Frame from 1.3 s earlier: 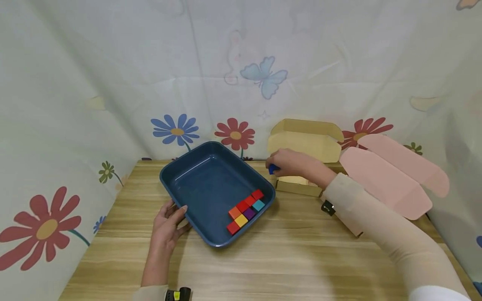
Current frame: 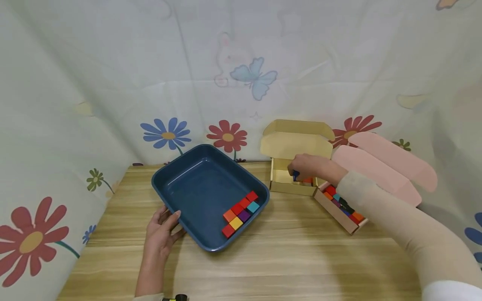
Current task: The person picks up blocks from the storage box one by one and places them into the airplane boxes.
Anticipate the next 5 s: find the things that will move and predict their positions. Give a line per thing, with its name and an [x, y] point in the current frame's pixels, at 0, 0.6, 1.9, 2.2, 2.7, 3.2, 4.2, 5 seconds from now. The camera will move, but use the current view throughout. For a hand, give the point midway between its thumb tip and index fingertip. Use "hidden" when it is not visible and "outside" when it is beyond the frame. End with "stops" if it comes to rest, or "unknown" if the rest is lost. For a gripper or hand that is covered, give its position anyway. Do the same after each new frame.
orange block: [229, 216] [229, 216] [229, 216] [229, 216] [229, 216] [227, 217] [234, 209] [267, 174]
right hand: [287, 176] [289, 183] [246, 176] [229, 186] [219, 216] [226, 220] [228, 208] [260, 175]

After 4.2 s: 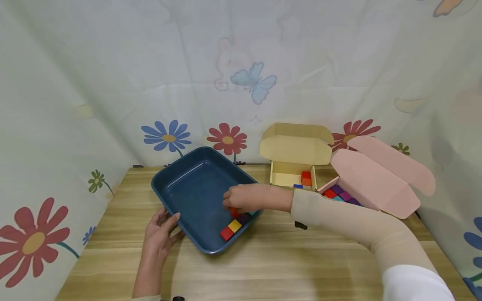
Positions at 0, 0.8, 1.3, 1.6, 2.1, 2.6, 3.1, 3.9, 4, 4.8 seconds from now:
orange block: [233, 212] [267, 177] [286, 172] [292, 171] [294, 172] [292, 180] [295, 182] stops
right hand: [228, 210] [260, 178] [278, 172] [285, 172] [287, 172] [287, 180] [290, 183] [289, 184] [289, 185] [254, 180]

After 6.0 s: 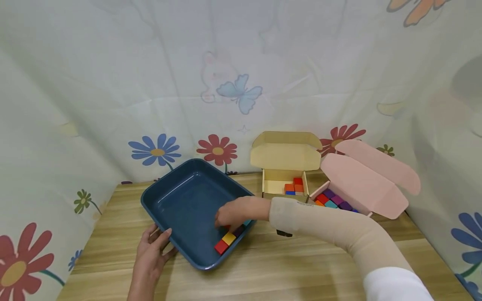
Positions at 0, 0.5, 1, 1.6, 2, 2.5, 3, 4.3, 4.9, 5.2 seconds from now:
red block: [228, 227] [228, 226] [227, 226] [232, 213] [244, 204] [255, 192] [267, 180] [282, 181] [288, 185] [288, 184]
right hand: [220, 230] [225, 230] [226, 226] [227, 215] [238, 206] [249, 194] [260, 183] [277, 182] [282, 183] [276, 180]

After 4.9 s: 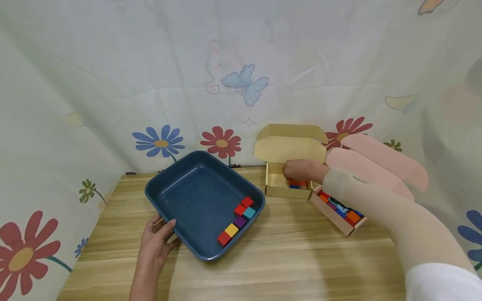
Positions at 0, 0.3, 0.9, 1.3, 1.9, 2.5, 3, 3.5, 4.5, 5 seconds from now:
red block: [224, 238] [224, 238] [224, 238] [224, 238] [224, 238] [222, 240] [222, 241] [223, 238] [238, 200] [264, 177]
right hand: [286, 177] [279, 174] [241, 181] [223, 200] [206, 230] [216, 239] [222, 235] [221, 236] [232, 201] [258, 179]

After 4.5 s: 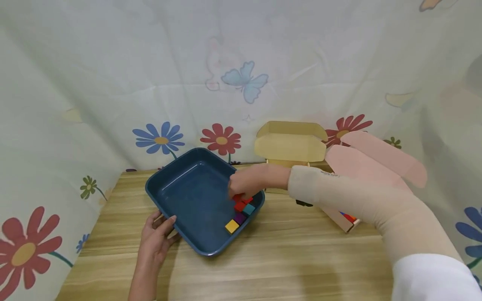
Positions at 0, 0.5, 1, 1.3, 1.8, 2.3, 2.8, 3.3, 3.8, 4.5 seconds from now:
red block: [238, 197] [264, 175] [280, 170] [282, 174] [283, 177] stops
right hand: [232, 198] [257, 176] [273, 172] [276, 176] [277, 180] [278, 180] [270, 176] [235, 198] [221, 228] [226, 226]

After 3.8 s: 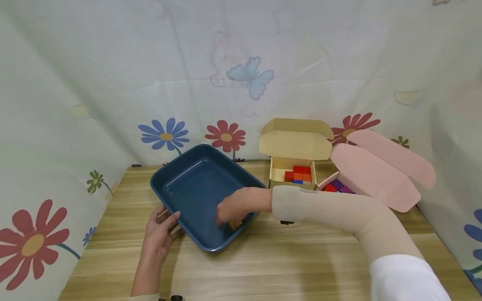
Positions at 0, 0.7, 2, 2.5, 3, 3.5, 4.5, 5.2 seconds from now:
yellow block: [234, 224] [236, 224] hidden hidden [254, 180] [273, 172] [280, 173] [279, 176]
right hand: [225, 225] [229, 223] [223, 223] [232, 208] [251, 183] [266, 171] [272, 171] [273, 176]

